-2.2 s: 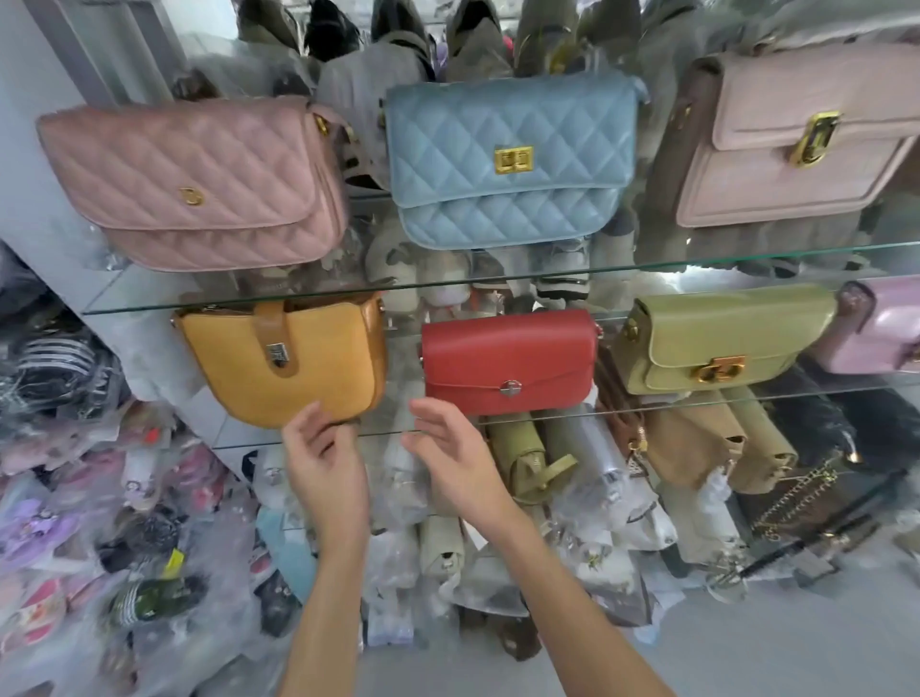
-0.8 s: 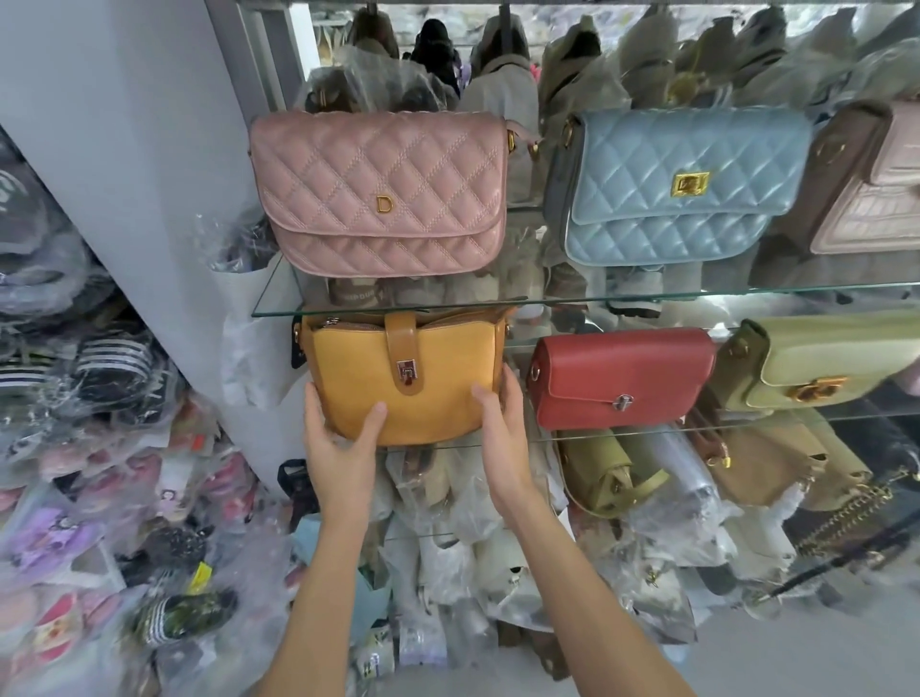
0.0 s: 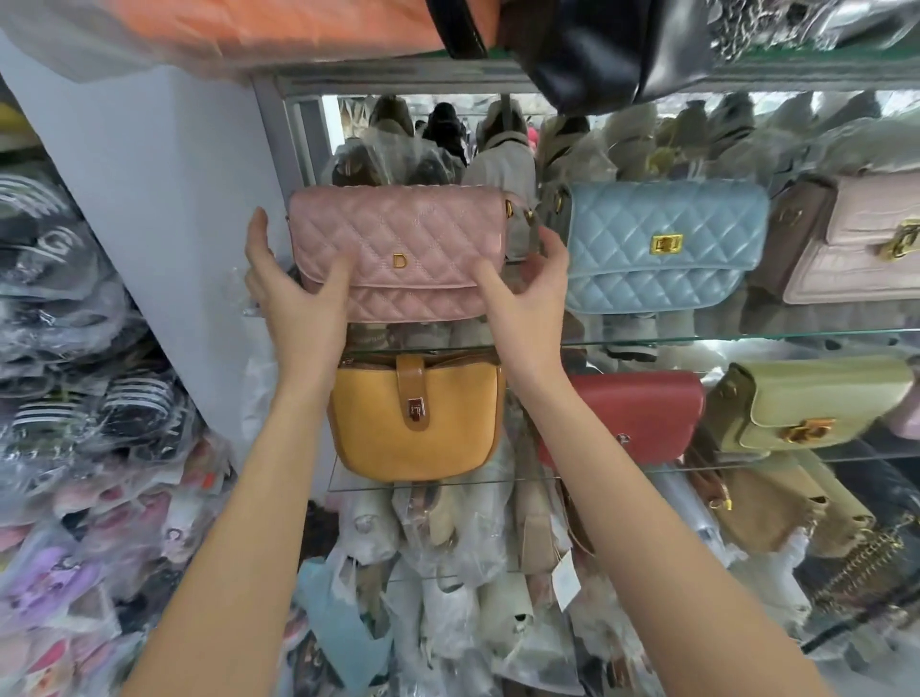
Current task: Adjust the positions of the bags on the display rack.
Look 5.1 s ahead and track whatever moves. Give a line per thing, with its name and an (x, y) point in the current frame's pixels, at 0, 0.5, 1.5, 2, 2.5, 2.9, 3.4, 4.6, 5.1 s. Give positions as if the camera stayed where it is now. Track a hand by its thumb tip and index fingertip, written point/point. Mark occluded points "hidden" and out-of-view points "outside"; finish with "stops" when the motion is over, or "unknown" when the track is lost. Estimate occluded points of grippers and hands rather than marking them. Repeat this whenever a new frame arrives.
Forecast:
pink quilted bag: (398, 251) (403, 257) (367, 265) stops
light blue quilted bag: (658, 246) (658, 246) (658, 246) (658, 246) (641, 245) (633, 247) (629, 255) (503, 261) (503, 261)
left hand: (350, 248)/(268, 213) (358, 248)/(287, 214) (428, 321)/(347, 275) (635, 328)/(600, 269) (643, 283)/(592, 208) (649, 262)/(582, 197) (642, 278)/(579, 211) (890, 328)/(843, 276) (887, 270)/(800, 229)
right hand: (468, 258)/(532, 230) (441, 253)/(481, 232) (500, 289)/(538, 252) (690, 317)/(722, 274) (734, 252)/(764, 222) (744, 233)/(746, 209) (753, 245)/(750, 214) outside outside

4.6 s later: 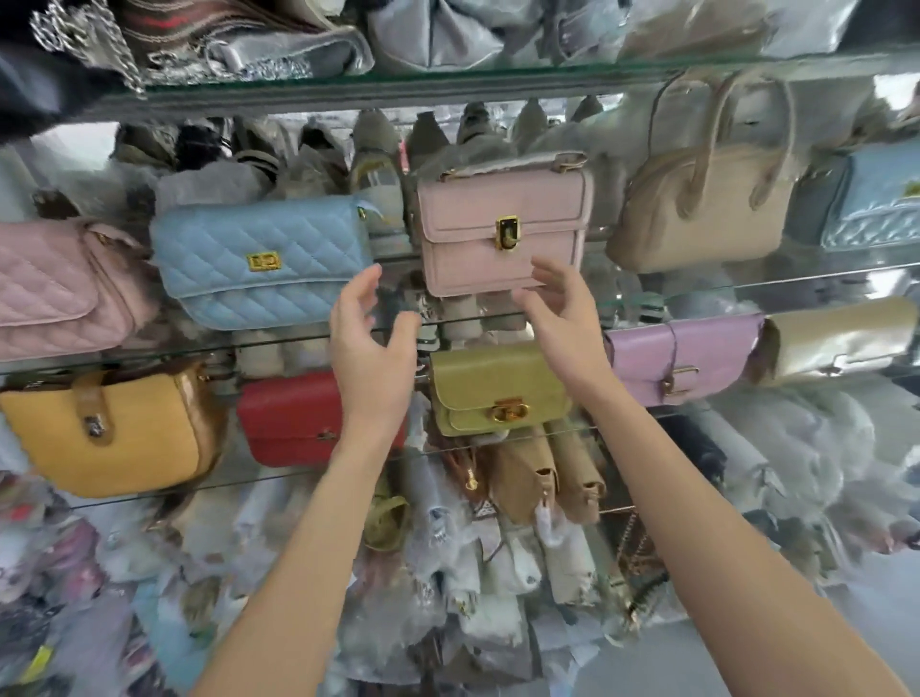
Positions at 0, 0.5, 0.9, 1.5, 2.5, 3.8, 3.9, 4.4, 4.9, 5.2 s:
pale pink top-handle bag with gold clasp: (505, 230) (499, 231) (497, 235) (489, 242) (410, 257) stops
beige dome handbag with two handles: (704, 205) (704, 205) (704, 205) (704, 205) (704, 205) (663, 218) (662, 219) (629, 220) (555, 236) (555, 236)
left hand: (409, 315)/(382, 272) (468, 262)/(411, 229) (483, 257)/(448, 216) (481, 282)/(443, 230) (692, 260)/(662, 215) (696, 247)/(650, 193) (694, 250)/(650, 194) (677, 255)/(645, 199) (826, 261)/(824, 229) (893, 231)/(867, 191)
right hand: (517, 292)/(530, 259) (565, 258)/(580, 210) (564, 261)/(576, 221) (552, 271)/(568, 229) (753, 252)/(779, 213) (813, 197)/(782, 190) (816, 196)/(785, 191) (806, 207)/(791, 195) (909, 207)/(879, 193) outside

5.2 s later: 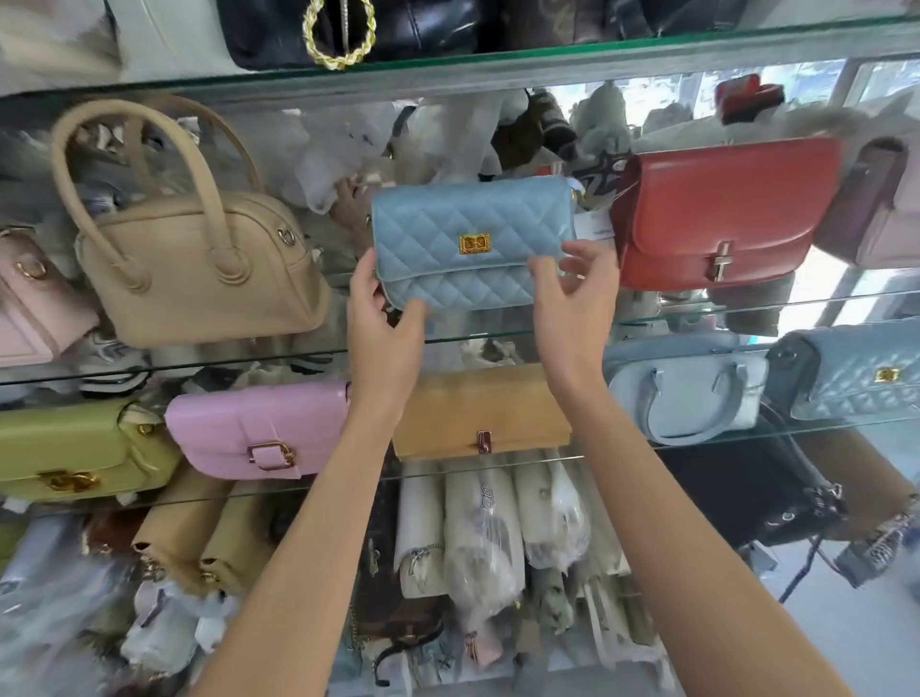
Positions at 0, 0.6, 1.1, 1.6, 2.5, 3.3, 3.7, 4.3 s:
mauve bag with silver H clasp: (877, 204) (877, 204) (877, 204) (877, 204) (877, 204) (877, 204) (877, 204) (909, 204)
left hand: (419, 299)/(381, 248) (414, 297)/(378, 229) (407, 295)/(370, 231) (499, 328)/(480, 283) (715, 263)/(641, 202) (703, 287)/(683, 234) (903, 274)/(887, 218) (916, 273)/outside
right hand: (539, 259)/(559, 245) (546, 248)/(537, 218) (537, 257)/(541, 218) (594, 293)/(641, 247) (811, 211)/(831, 164) (807, 258)/(838, 196) outside outside

